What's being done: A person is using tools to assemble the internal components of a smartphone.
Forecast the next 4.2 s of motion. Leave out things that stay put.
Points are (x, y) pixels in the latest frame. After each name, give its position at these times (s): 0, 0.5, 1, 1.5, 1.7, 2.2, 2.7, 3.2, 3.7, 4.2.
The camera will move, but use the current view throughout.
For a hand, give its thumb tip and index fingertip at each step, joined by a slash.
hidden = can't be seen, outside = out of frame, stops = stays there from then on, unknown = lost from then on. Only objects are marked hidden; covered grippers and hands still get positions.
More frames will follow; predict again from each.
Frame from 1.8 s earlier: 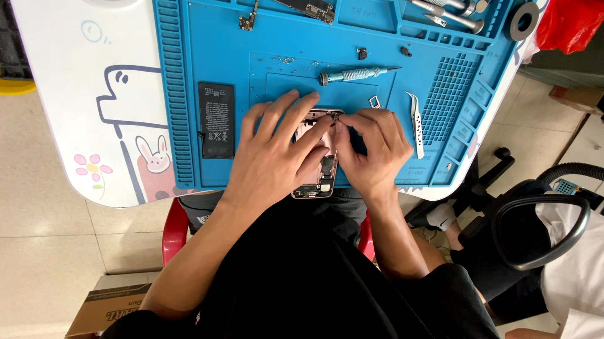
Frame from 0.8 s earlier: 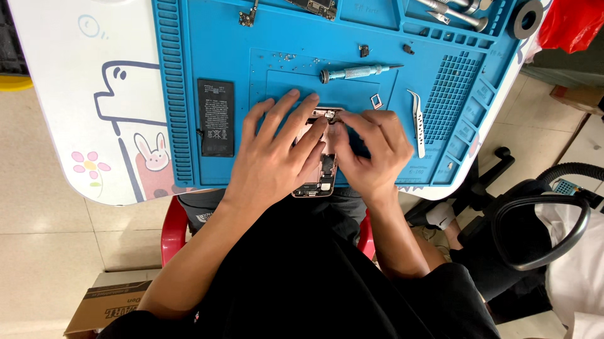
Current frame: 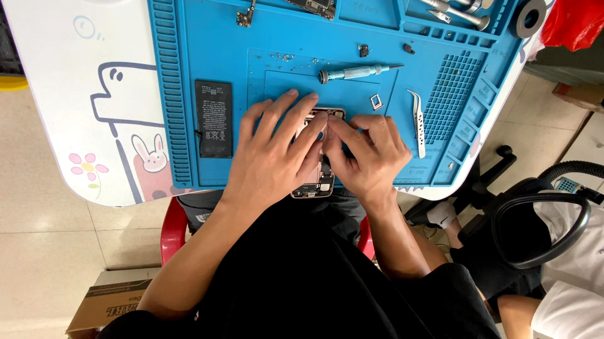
left hand: (320, 136)/(321, 116) (319, 133)/(322, 117) (321, 136)/(308, 130) (315, 136)/(309, 130) (319, 137)/(310, 132) (316, 134)/(321, 123) stops
right hand: (340, 119)/(328, 123) (336, 121)/(330, 122) (325, 111)/(331, 117) (336, 116)/(327, 118) (338, 117)/(330, 118) (342, 116)/(338, 120) (337, 122)/(338, 123) (332, 122)/(330, 125) (334, 119)/(336, 124) (337, 124)/(334, 120)

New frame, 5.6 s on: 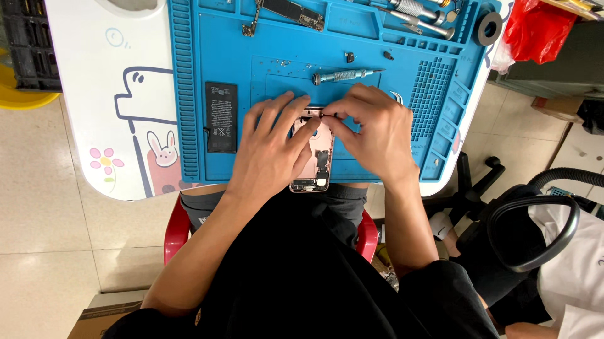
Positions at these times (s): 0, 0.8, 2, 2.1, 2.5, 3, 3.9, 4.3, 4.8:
small black flex cable with metal connector: (320, 112) (324, 116) (327, 114) (327, 114) (329, 113) (327, 112) (330, 112) stops
left hand: (305, 133)/(317, 122) (304, 134)/(321, 116) (303, 134)/(324, 111) (304, 133)/(324, 111) (302, 133)/(325, 110) (304, 132)/(324, 111) (302, 133)/(321, 112) (303, 123)/(327, 108) (305, 124)/(326, 109)
right hand: (327, 114)/(327, 114) (332, 114)/(328, 115) (335, 117)/(327, 115) (338, 118)/(326, 117) (336, 126)/(326, 118) (337, 126)/(327, 118) (337, 117)/(330, 120) (332, 127)/(326, 122) (328, 128)/(320, 123)

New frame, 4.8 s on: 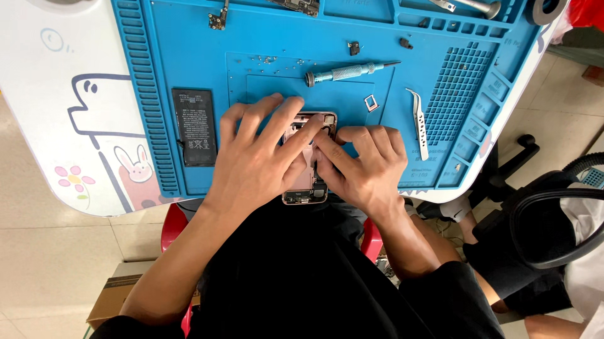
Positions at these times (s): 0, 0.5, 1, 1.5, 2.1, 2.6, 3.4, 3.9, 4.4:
small black flex cable with metal connector: (327, 124) (327, 124) (327, 122) (326, 122) (317, 120) (316, 121) stops
left hand: (295, 134)/(319, 118) (292, 133)/(320, 118) (287, 134)/(319, 119) (289, 133)/(316, 118) (288, 133)/(307, 123) (297, 137)/(299, 110) (302, 140)/(303, 129) stops
right hand: (322, 139)/(313, 132) (322, 141)/(316, 133) (325, 138)/(320, 131) (325, 139)/(321, 132) (322, 140)/(317, 127) (314, 152)/(314, 128) (313, 149)/(317, 131) (317, 133)/(318, 129) (318, 141)/(315, 132)

